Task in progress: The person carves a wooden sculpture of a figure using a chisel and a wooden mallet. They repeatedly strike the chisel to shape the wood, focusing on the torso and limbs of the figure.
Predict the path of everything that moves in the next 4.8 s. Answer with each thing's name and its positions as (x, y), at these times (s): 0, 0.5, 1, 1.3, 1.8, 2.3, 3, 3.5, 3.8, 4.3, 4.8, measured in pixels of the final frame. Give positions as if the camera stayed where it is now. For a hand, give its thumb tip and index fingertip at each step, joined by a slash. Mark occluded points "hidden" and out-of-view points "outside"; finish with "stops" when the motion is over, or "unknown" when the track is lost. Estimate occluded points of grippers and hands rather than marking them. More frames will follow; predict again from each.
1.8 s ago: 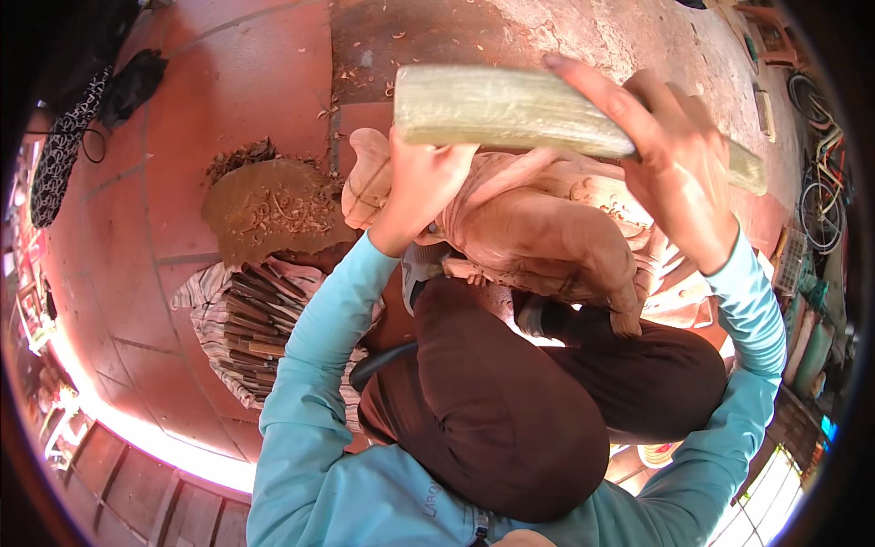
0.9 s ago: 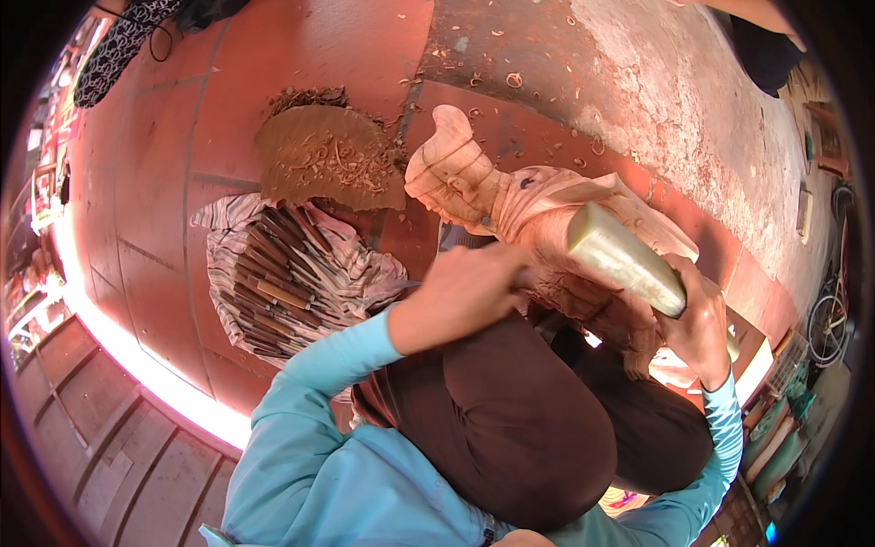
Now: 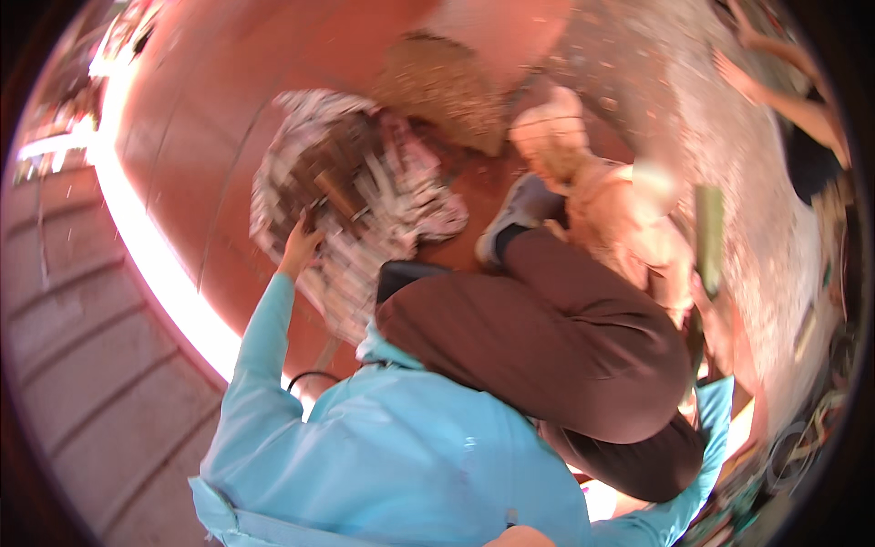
green wooden mallet club: (708, 280) (712, 267) (705, 266) (700, 283) (714, 280) (706, 208) (709, 203) (704, 203) (701, 198) (710, 201) (707, 202)
carving chisel with reddish-brown handle: hidden (311, 208) (309, 214) (308, 179) (629, 113) (623, 127) (619, 127) stops
left hand: (321, 232)/(316, 226) (320, 216)/(313, 205) (326, 215)/(326, 227) (328, 180)/(324, 175) (666, 130)/(660, 96) (667, 131)/(652, 122) (662, 127)/(646, 118) (654, 127)/(638, 122) stops
right hand: (692, 275)/(693, 270) (699, 275)/(697, 276) (690, 268)/(690, 270) (690, 271)/(691, 266) (697, 269)/(704, 262) (686, 188)/(688, 180) (695, 173)/(693, 179) (684, 189)/(687, 175) (682, 195)/(682, 175) (692, 182)/(694, 174) (687, 192)/(690, 177)

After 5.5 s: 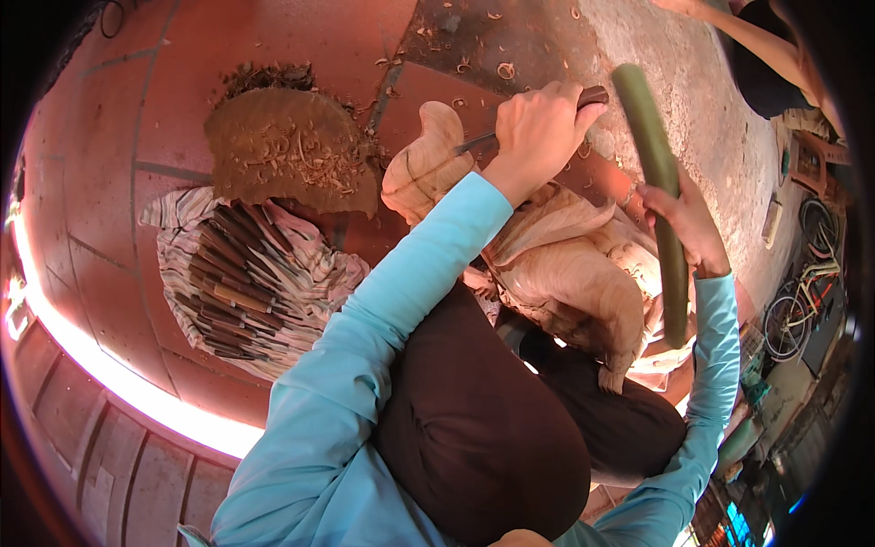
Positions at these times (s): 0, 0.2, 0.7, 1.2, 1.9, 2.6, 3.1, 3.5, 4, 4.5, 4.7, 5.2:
green wooden mallet club: (666, 200) (666, 200) (665, 203) (663, 199) (668, 201) (672, 205) (676, 204) (672, 203) (684, 196) (670, 199) (680, 199) (685, 195)
right hand: (642, 186)/(644, 160) (641, 194)/(644, 157) (640, 200)/(647, 159) (637, 202)/(645, 158) (643, 199)/(648, 157) (649, 187)/(651, 165) (651, 207)/(659, 165) (648, 207)/(656, 164) (662, 191)/(665, 165) (647, 203)/(661, 157) (652, 199)/(664, 157) (660, 198)/(675, 158)

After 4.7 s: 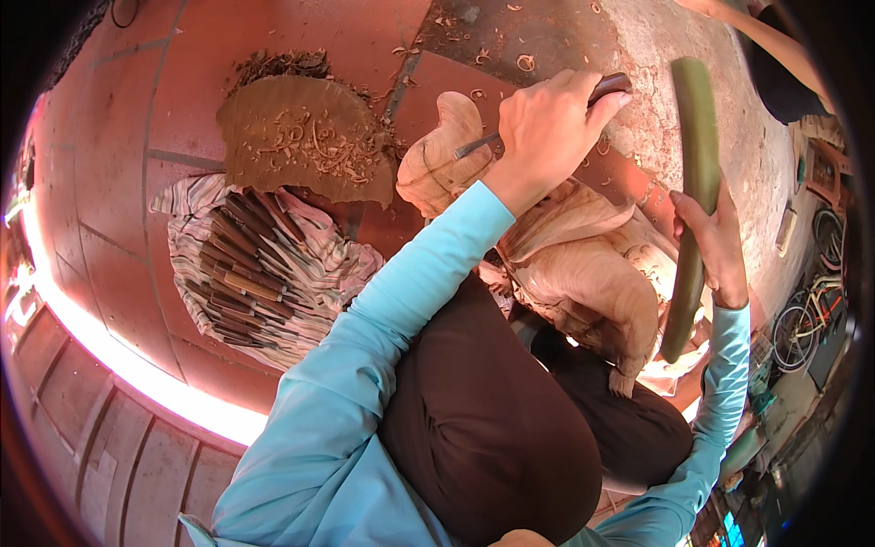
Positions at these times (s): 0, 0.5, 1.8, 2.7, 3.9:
green wooden mallet club: (700, 202) (705, 199) (716, 202) (724, 201) (726, 199)
left hand: (624, 103)/(598, 88) (624, 106)/(599, 89) (627, 112)/(604, 93) (628, 107)/(605, 87) (635, 122)/(610, 100)
right hand: (671, 201)/(685, 158) (680, 201)/(695, 160) (687, 207)/(706, 160) (697, 188)/(708, 157) (700, 187)/(708, 177)

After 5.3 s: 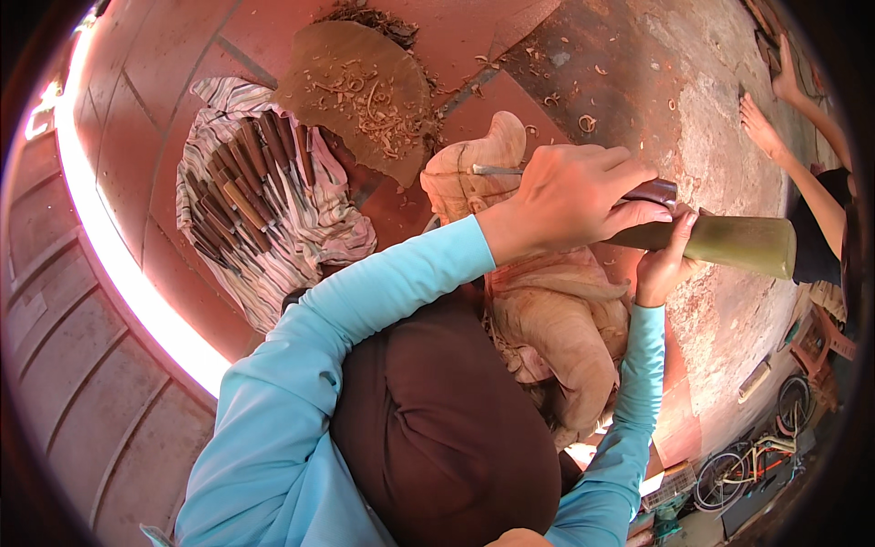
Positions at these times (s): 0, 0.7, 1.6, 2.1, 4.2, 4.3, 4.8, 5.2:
green wooden mallet club: (704, 238) (684, 218) (686, 222) (696, 229) (698, 238) (680, 220) (717, 245) (701, 232)
carving chisel with reddish-brown handle: (576, 181) (569, 180) (558, 173) (572, 181) (566, 185) (564, 177) (557, 183) (556, 178)
left hand: (654, 218)/(647, 182) (645, 209)/(640, 174) (635, 205)/(632, 165) (646, 215)/(648, 176) (643, 219)/(641, 175) (642, 214)/(638, 166) (635, 221)/(631, 174) (630, 214)/(631, 167)
right hand: (687, 211)/(695, 206) (653, 203)/(669, 196) (644, 203)/(660, 202) (665, 204)/(676, 208) (663, 206)/(670, 209) (666, 212)/(675, 211) (676, 221)/(691, 214) (669, 224)/(684, 218)

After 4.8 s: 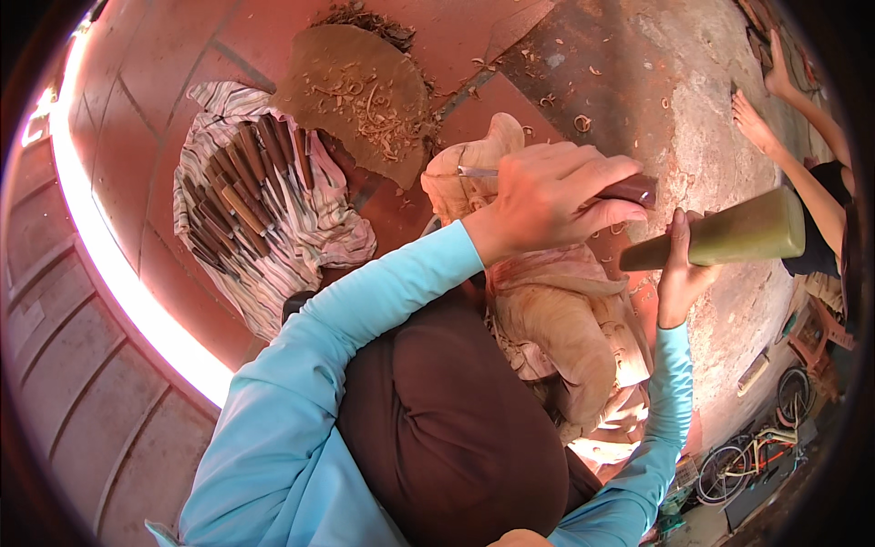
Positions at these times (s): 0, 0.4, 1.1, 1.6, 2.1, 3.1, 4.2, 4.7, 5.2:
green wooden mallet club: (714, 238) (698, 226) (658, 214) (716, 250) (674, 213) (668, 206) (739, 263) (676, 214) (719, 248)
carving chisel with reddish-brown handle: (558, 181) (556, 176) (535, 175) (558, 183) (547, 175) (539, 178) (529, 185) stops
left hand: (634, 216)/(630, 170) (630, 209)/(630, 164) (612, 210)/(609, 162) (631, 224)/(632, 170) (625, 213)/(619, 162) (616, 215)/(612, 168) (594, 232)/(596, 168) (593, 232)/(593, 174) (586, 232)/(587, 170)
right hand: (673, 216)/(688, 209) (666, 219)/(681, 213) (653, 234)/(679, 202) (671, 232)/(686, 228) (665, 234)/(692, 204) (661, 229)/(682, 205) (679, 231)/(695, 217) (676, 225)/(676, 220) (654, 240)/(680, 219)

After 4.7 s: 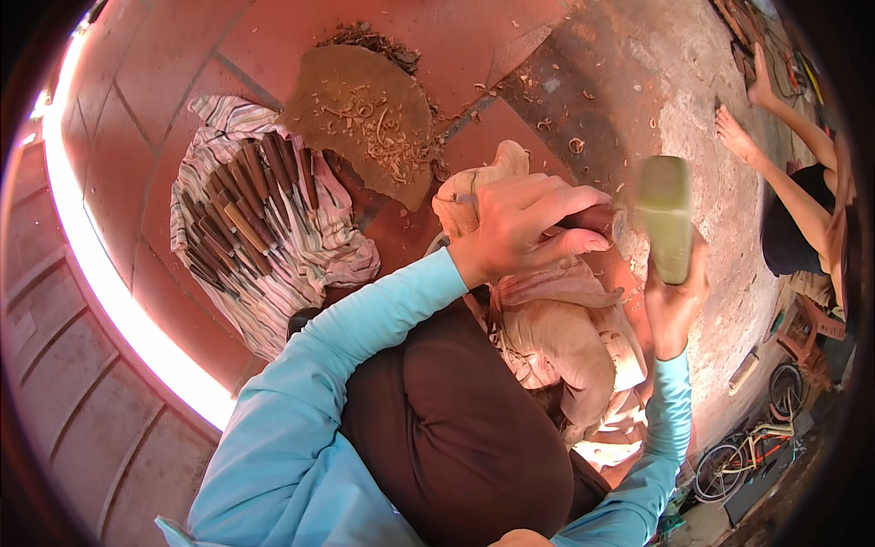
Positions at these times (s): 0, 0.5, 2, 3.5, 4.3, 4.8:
green wooden mallet club: (667, 230) (706, 258) (718, 249) (614, 216) (614, 215) (608, 222)
carving chisel with reddish-brown handle: (540, 212) (538, 211) (531, 210) (436, 178) (389, 236) (409, 248)
left hand: (597, 250)/(598, 199) (592, 250)/(595, 196) (586, 256)/(586, 200) (467, 199)/(443, 158) (387, 212)/(393, 216) (416, 226)/(414, 225)
right hand: (667, 239)/(667, 235) (647, 254)/(671, 233) (664, 249)/(684, 225) (614, 251)/(639, 215) (613, 246)/(639, 215) (624, 258)/(652, 203)

